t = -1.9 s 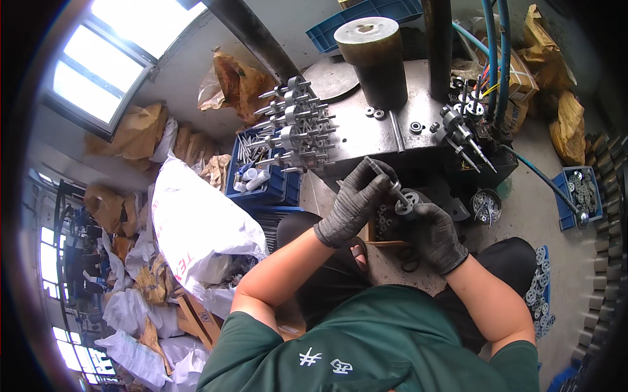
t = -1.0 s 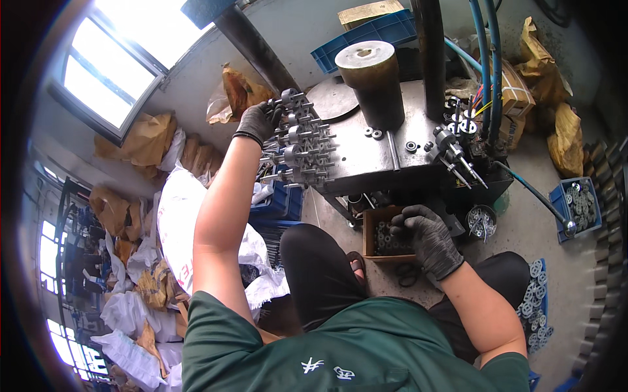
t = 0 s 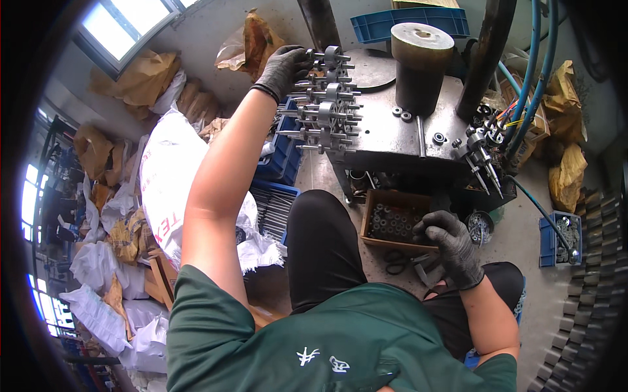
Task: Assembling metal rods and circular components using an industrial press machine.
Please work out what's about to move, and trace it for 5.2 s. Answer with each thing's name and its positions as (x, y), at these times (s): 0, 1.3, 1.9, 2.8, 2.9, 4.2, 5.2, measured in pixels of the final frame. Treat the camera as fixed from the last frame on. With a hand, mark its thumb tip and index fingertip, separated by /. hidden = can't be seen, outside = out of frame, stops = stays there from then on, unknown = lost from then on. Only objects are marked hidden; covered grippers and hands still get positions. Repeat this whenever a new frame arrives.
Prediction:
steel rod: hidden hidden hidden (298, 144) (312, 138) (455, 206) (448, 200)
small metal ring: (406, 117) (406, 117) (398, 115) (426, 186) (433, 187) (465, 192) (448, 198)
left hand: (305, 50)/(304, 46) (291, 226)/(289, 226) (283, 233)/(278, 236) (307, 164)/(316, 142) (323, 159)/(335, 135) (442, 229)/(445, 229) (440, 220)/(447, 214)
right hand: (432, 231)/(425, 221) (460, 242)/(459, 234) (402, 140)/(405, 126) (427, 190)/(425, 179) (436, 190)/(436, 178) (479, 191)/(475, 180) (453, 201)/(446, 195)

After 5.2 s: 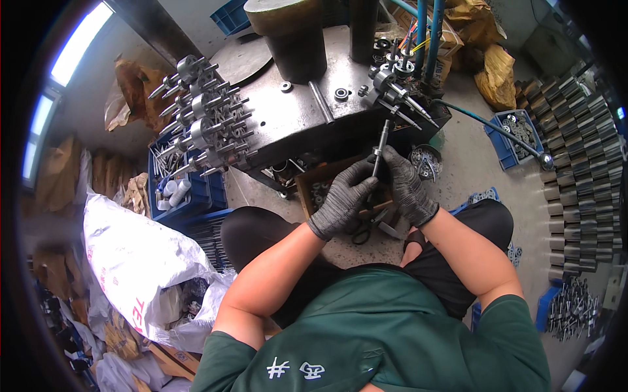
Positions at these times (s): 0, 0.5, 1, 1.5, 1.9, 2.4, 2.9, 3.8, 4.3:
steel rod: (379, 155) (415, 155) hidden hidden hidden hidden hidden hidden hidden
small metal ring: (378, 152) (400, 146) hidden hidden hidden hidden hidden hidden hidden
left hand: (378, 180)/(383, 170) (380, 182)/(383, 172) (368, 216)/(375, 205) (357, 218)/(360, 207) (357, 218)/(359, 208) (355, 220)/(355, 208) (353, 221)/(355, 208) (361, 227)/(364, 215) (361, 226)/(365, 214)
right hand: (384, 154)/(375, 150) (417, 147)/(406, 134) (510, 235)/(508, 234) (495, 242)/(494, 241) (480, 233)/(482, 232) (482, 233)/(486, 233) (481, 239)/(486, 234) (472, 246)/(477, 251) (484, 236)/(487, 250)

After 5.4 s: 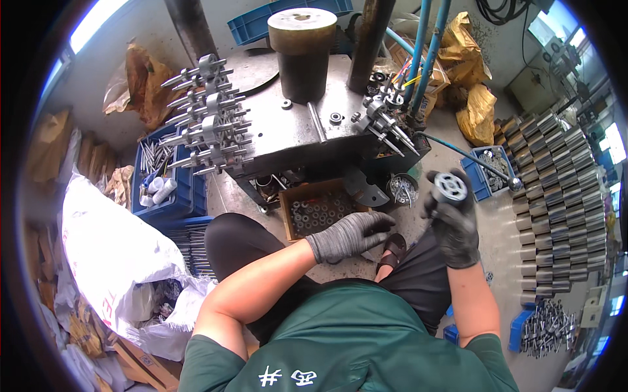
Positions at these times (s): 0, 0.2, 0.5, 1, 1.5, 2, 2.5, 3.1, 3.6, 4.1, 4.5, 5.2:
steel rod: hidden (379, 197) (355, 175) (348, 169) (342, 153) (334, 154) (294, 92) outside outside outside outside outside
small metal ring: hidden hidden (355, 172) (345, 162) (338, 145) (330, 146) (306, 121) outside outside outside outside outside
slotted metal wheel: (450, 187) (380, 160) (361, 96) (323, 18) (304, 13) stops
blue press lever with ball knob: (473, 159) (473, 159) (473, 159) (473, 159) (473, 159) (473, 159) (461, 148) (460, 108) (461, 113) (460, 146) (458, 147) (458, 169)
left hand: (382, 239)/(391, 225) (381, 212)/(388, 195) (367, 193)/(372, 186) (359, 178)/(362, 176) (349, 162)/(350, 157) (345, 163)/(344, 160) (317, 131)/(307, 107) outside outside outside outside outside
right hand: (439, 207)/(452, 167) (374, 179)/(385, 143) (366, 106)/(373, 81) (323, 23)/(335, 13) (302, 17)/(314, 6) (433, 90)/(433, 86) (491, 154)/(488, 140) (463, 40)/(472, 62) (473, 53)/(473, 46) (485, 171)/(477, 159) (478, 179)/(471, 163) (471, 213)/(469, 208)

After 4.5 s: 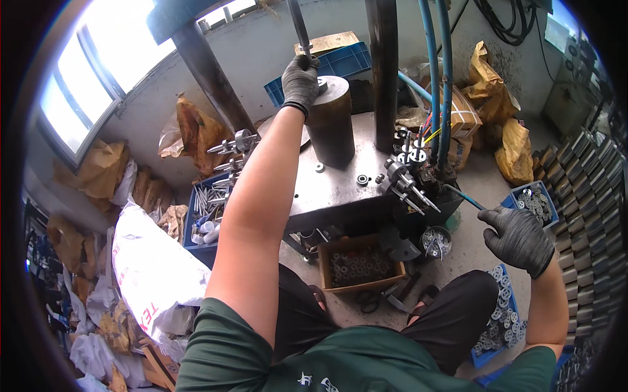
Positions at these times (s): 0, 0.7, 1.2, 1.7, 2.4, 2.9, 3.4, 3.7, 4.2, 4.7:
steel rod: (303, 41) (310, 42) (309, 38) (310, 41) (311, 49) stops
small metal ring: (306, 48) (313, 46) (312, 47) (313, 50) (315, 61) hidden hidden hidden hidden hidden
blue press lever with ball knob: (472, 201) (475, 223) (473, 225) (471, 223) (474, 194) (474, 194) (472, 225) (470, 214) (475, 226) (474, 218)
left hand: (315, 61)/(312, 60) (322, 60)/(322, 65) (320, 61)/(320, 66) (319, 62)/(320, 66) (321, 62)/(323, 64) (303, 54)/(311, 58) (307, 55)/(314, 58) (315, 56)/(318, 62) stops
right hand: (491, 233)/(485, 217) (487, 267)/(487, 262) (481, 270)/(490, 272) (482, 267)/(491, 268) (511, 165)/(508, 155) (503, 193)/(501, 176) (484, 273)/(485, 268) (494, 251)/(490, 236) (486, 274)/(487, 270) (493, 258)/(488, 247)

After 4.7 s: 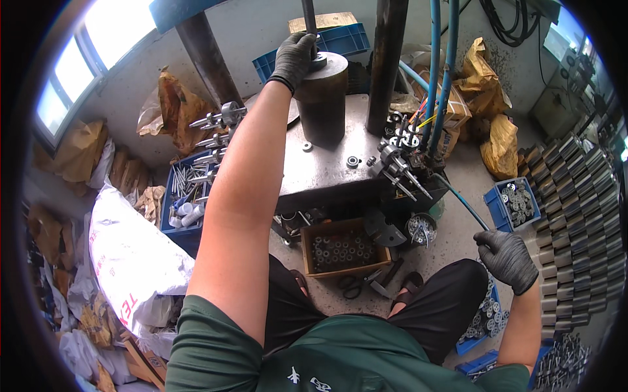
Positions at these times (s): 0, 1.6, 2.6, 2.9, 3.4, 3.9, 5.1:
steel rod: (311, 24) (271, 26) (307, 177) (320, 228) (236, 161) (219, 132) hidden
slotted metal wheel: (318, 62) (286, 61) (313, 206) (323, 250) (266, 173) (234, 130) hidden
blue press lever with ball knob: (467, 207) (457, 126) hidden hidden (483, 198) stops
left hand: (313, 34)/(318, 40) (275, 43)/(280, 38) (317, 168)/(323, 175) (329, 217)/(337, 222) (225, 150)/(230, 150) (203, 135)/(208, 132) (226, 284)/(222, 281)
right hand: (485, 248)/(480, 237) (461, 79)/(468, 80) (463, 80)/(466, 76) (471, 122)/(476, 116) (408, 261)/(403, 249) (386, 266)/(380, 258) (390, 262)/(386, 253)

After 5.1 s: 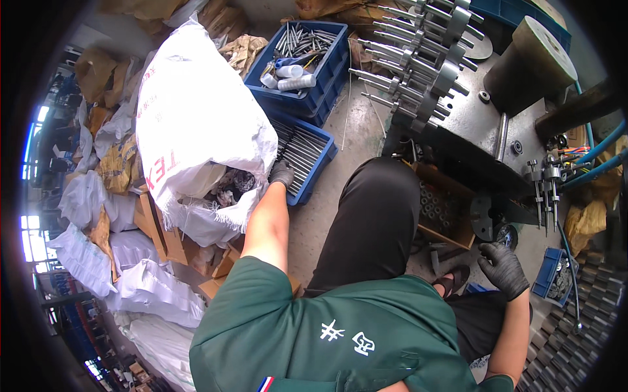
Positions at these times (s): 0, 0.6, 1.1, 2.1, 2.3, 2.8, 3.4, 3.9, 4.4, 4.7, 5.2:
steel rod: hidden hidden hidden hidden hidden hidden (517, 224) (503, 222) (503, 234) (505, 232) (499, 232)
small metal ring: (484, 97) (484, 97) (486, 97) (493, 212) (490, 235) (487, 255) (530, 222) (524, 217) (525, 218) (529, 217) (521, 218)
left hand: (291, 167)/(288, 162) (301, 172)/(302, 161) (302, 171)/(303, 167) (299, 192)/(294, 189) (295, 208)/(294, 200) (302, 151)/(302, 137) (521, 221)/(523, 209) (498, 243)/(503, 229) (487, 255)/(489, 241) (488, 254)/(490, 241) (489, 250)/(491, 238)
right hand: (482, 260)/(482, 248) (487, 229)/(489, 215) (485, 114)/(482, 95) (486, 213)/(485, 204) (492, 238)/(496, 227) (485, 257)/(488, 245) (528, 222)/(526, 219) (519, 218)/(521, 207) (527, 217)/(526, 203) (530, 219)/(530, 205) (527, 218)/(521, 205)

